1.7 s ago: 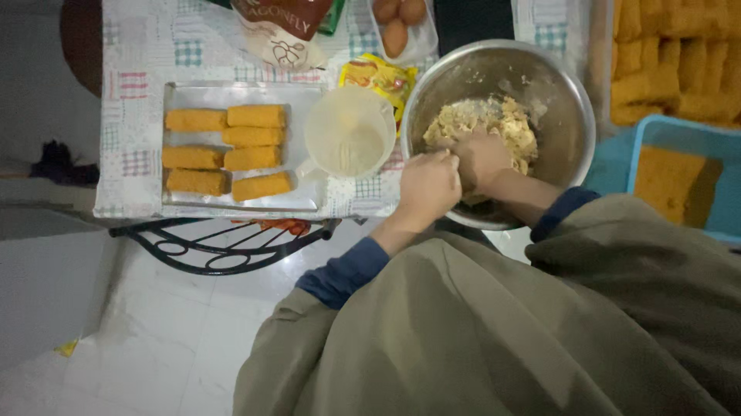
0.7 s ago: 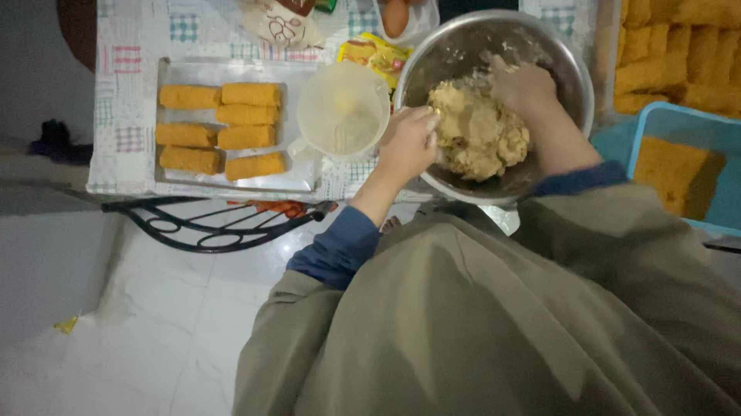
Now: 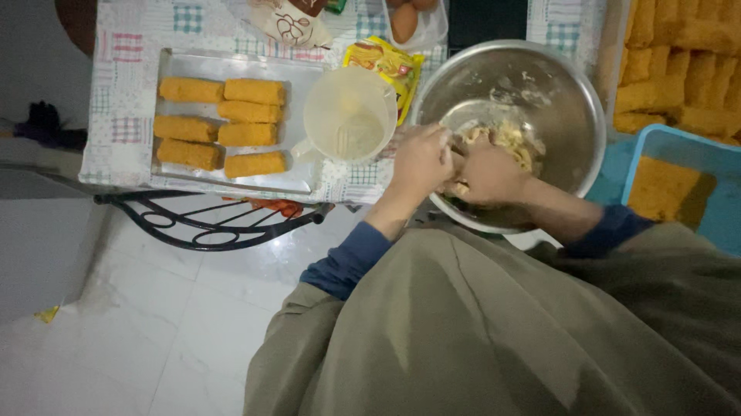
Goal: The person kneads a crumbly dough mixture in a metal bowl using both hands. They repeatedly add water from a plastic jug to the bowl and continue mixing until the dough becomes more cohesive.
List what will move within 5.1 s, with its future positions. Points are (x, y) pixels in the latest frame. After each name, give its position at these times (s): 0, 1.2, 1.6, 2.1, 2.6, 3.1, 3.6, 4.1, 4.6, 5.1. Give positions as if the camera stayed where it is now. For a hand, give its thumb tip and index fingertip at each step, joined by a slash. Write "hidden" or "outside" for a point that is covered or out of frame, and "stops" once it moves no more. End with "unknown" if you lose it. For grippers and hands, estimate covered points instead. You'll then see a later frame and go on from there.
metal mixing bowl: (508, 136) (512, 134) (507, 137) (508, 131) (499, 115) (500, 130) (501, 159) stops
pale yellow dough: (492, 162) (486, 150) (491, 158) (480, 146) (474, 137) (500, 113) (484, 131) (484, 139) (493, 144) (492, 137)
left hand: (444, 149)/(445, 143) (447, 157)/(450, 142) (444, 152)/(444, 146) (444, 163)/(449, 148) (446, 163)/(448, 149) (456, 151)/(450, 128) (483, 94)/(460, 76) (479, 97)/(469, 93) (505, 124)/(482, 102) (491, 102)/(486, 97)
right hand: (448, 186)/(452, 167) (500, 110)/(526, 126) (444, 164)/(444, 146) (449, 163)/(455, 116) (457, 174)/(445, 114) (501, 117)/(511, 71) (502, 125)/(507, 82) (504, 100)/(501, 110) (539, 100)/(503, 95) (507, 120)/(517, 103)

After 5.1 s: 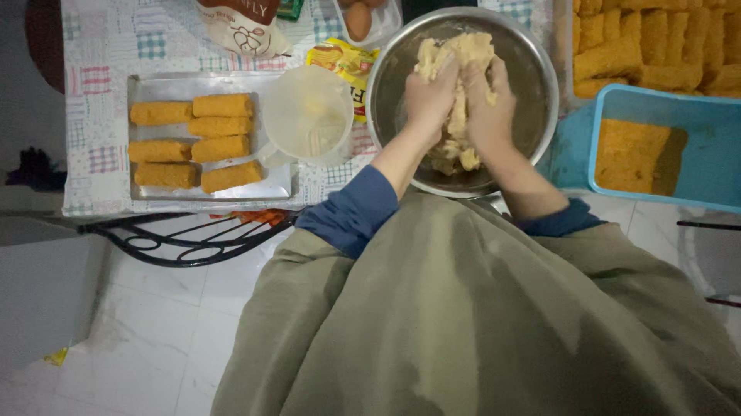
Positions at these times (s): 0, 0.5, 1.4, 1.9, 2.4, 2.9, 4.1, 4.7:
pale yellow dough: (459, 95) (468, 109) (476, 97) (463, 102) (467, 102) (468, 85) (466, 121) (467, 119)
left hand: (453, 62)/(449, 61) (482, 76)/(448, 47) (470, 73)/(458, 67) (465, 84)/(459, 71) (468, 84)/(459, 66) (459, 35)/(453, 31) (460, 66)/(440, 68) (477, 92)/(463, 85)
right hand: (468, 71)/(476, 58) (500, 49)/(488, 62) (507, 49)/(493, 51) (487, 51)/(478, 50) (504, 40)/(487, 50) (489, 19)/(482, 10) (467, 111)/(455, 79) (470, 143)/(461, 141)

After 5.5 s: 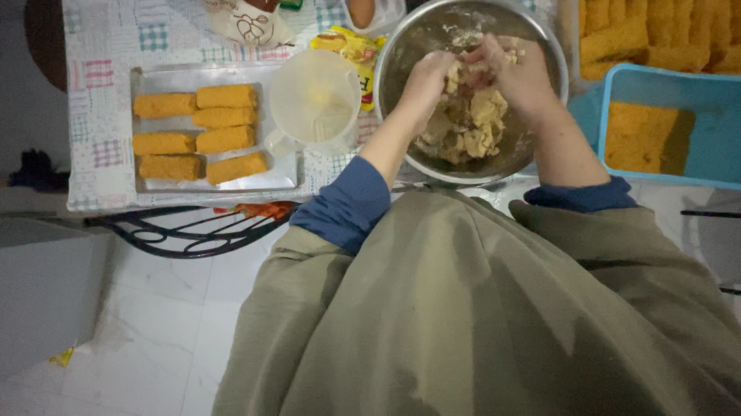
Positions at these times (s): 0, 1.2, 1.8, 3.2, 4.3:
metal mixing bowl: (471, 89) (476, 80) (475, 73) (464, 80) (461, 80)
pale yellow dough: (468, 113) (464, 102) (463, 91) (449, 106) (455, 118)
left hand: (447, 57)/(458, 58) (433, 99)/(430, 85) (438, 108)/(436, 94) (393, 104)/(401, 71) (397, 107)/(401, 78)
right hand: (478, 50)/(471, 54) (462, 88)/(469, 56) (467, 86)/(472, 49) (434, 140)/(427, 125) (438, 147)/(425, 107)

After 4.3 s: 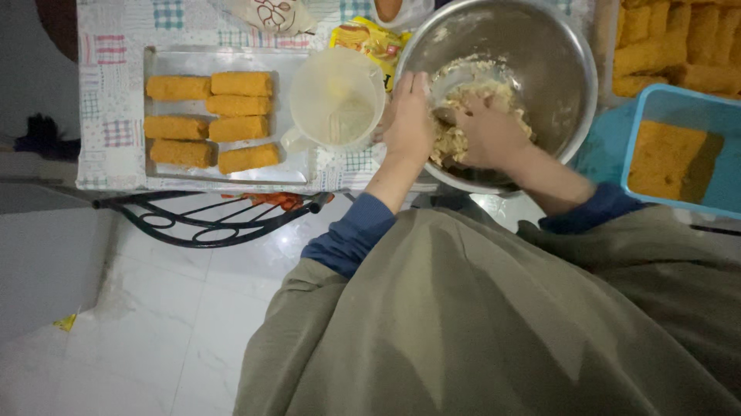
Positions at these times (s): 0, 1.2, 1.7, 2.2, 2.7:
pale yellow dough: (479, 125) (485, 126) (486, 106) (476, 124) (490, 121)
right hand: (458, 154)/(448, 111) (443, 154)/(437, 98) (432, 138)/(427, 98) (446, 101)/(443, 72) (452, 170)/(446, 144)

